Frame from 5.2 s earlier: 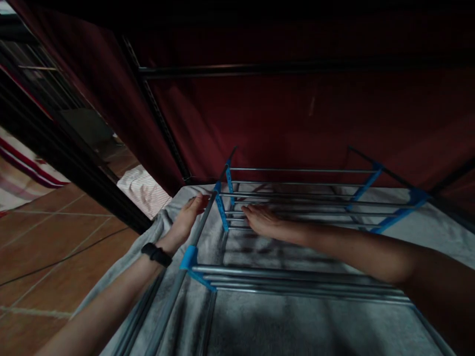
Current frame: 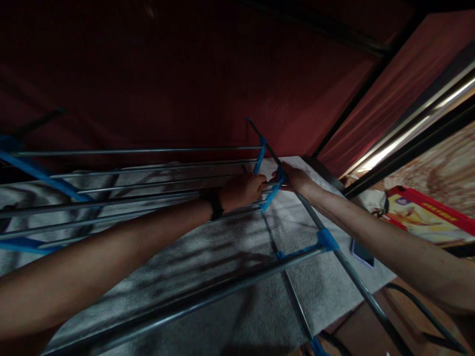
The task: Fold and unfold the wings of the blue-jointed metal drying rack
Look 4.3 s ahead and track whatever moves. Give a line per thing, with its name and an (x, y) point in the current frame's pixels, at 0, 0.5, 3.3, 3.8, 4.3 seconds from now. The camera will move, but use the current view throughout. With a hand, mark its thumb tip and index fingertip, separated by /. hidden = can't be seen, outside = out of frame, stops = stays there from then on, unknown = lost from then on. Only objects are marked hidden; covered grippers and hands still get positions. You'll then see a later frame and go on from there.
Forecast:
metal rack with blue joints: (182, 242) (183, 244) (190, 247) (189, 246) (176, 264)
left hand: (267, 186)/(264, 189) (269, 184)/(269, 183) outside outside unknown

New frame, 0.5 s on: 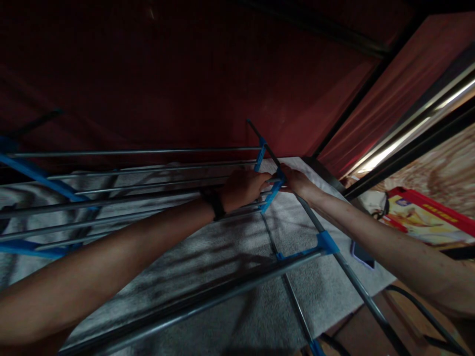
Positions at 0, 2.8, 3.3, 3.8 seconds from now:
metal rack with blue joints: (182, 245) (189, 249) (188, 248) (175, 266)
left hand: (269, 185)/(269, 184) outside outside unknown

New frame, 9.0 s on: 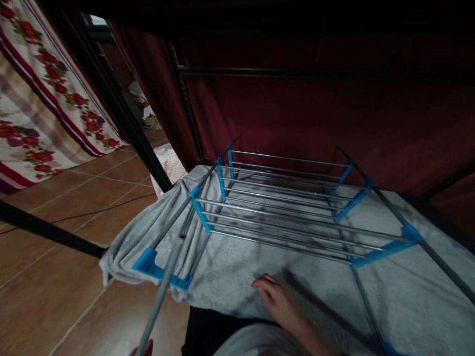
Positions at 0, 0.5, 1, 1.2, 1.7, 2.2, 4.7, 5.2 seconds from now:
gray metal rod: hidden (245, 310) (268, 301) (270, 304) (274, 312) (275, 313) (288, 315) (290, 319)
right hand: (260, 288)/(248, 291) (280, 297)/(274, 290) (315, 296)/(307, 297) (321, 307)/(313, 308) (324, 329)/(322, 325) (324, 329)/(321, 327) unknown

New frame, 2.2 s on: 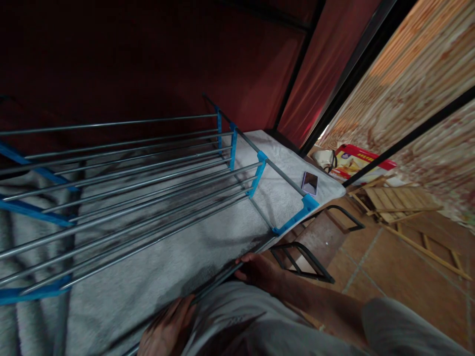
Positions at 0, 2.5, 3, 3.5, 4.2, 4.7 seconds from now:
metal rack with blue joints: (163, 198) (163, 198) (163, 198) (163, 198) (164, 213) (167, 210)
gray metal rod: (206, 289) (215, 280) (219, 280) (216, 279) (222, 271) (218, 274)
left hand: (186, 309)/(193, 297) (195, 302)/(200, 296) (196, 302)/(201, 296) (128, 349)/(139, 335) outside outside

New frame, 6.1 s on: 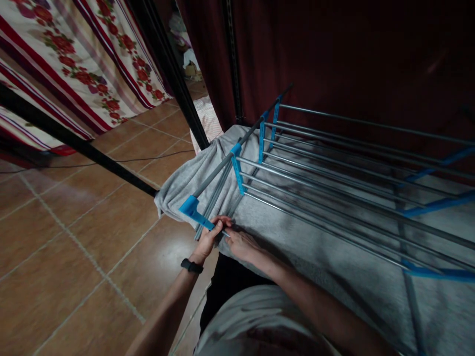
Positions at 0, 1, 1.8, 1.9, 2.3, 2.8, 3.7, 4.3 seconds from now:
metal rack with blue joints: (323, 203) (322, 204) (322, 203) (322, 204) (322, 204) (321, 203) (325, 196) (321, 192)
gray metal rod: (308, 286) (310, 291) (312, 291) (312, 291) (312, 291) (309, 292) (296, 280) (296, 281)
right hand: (226, 239)/(222, 232) (226, 243)/(222, 236) (228, 241)/(225, 234) (228, 241)/(224, 235) (233, 245)/(233, 242) (233, 244)/(233, 244) (237, 248)/(237, 241) (235, 248)/(238, 242)

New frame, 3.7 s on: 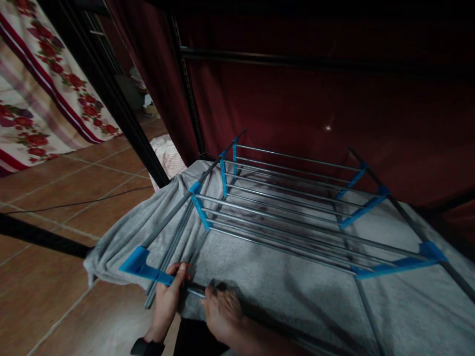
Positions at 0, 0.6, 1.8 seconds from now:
gray metal rod: (275, 324) (275, 326) (265, 320)
right hand: (204, 304)/(205, 294) (203, 304)/(206, 295) (281, 329)/(264, 319)

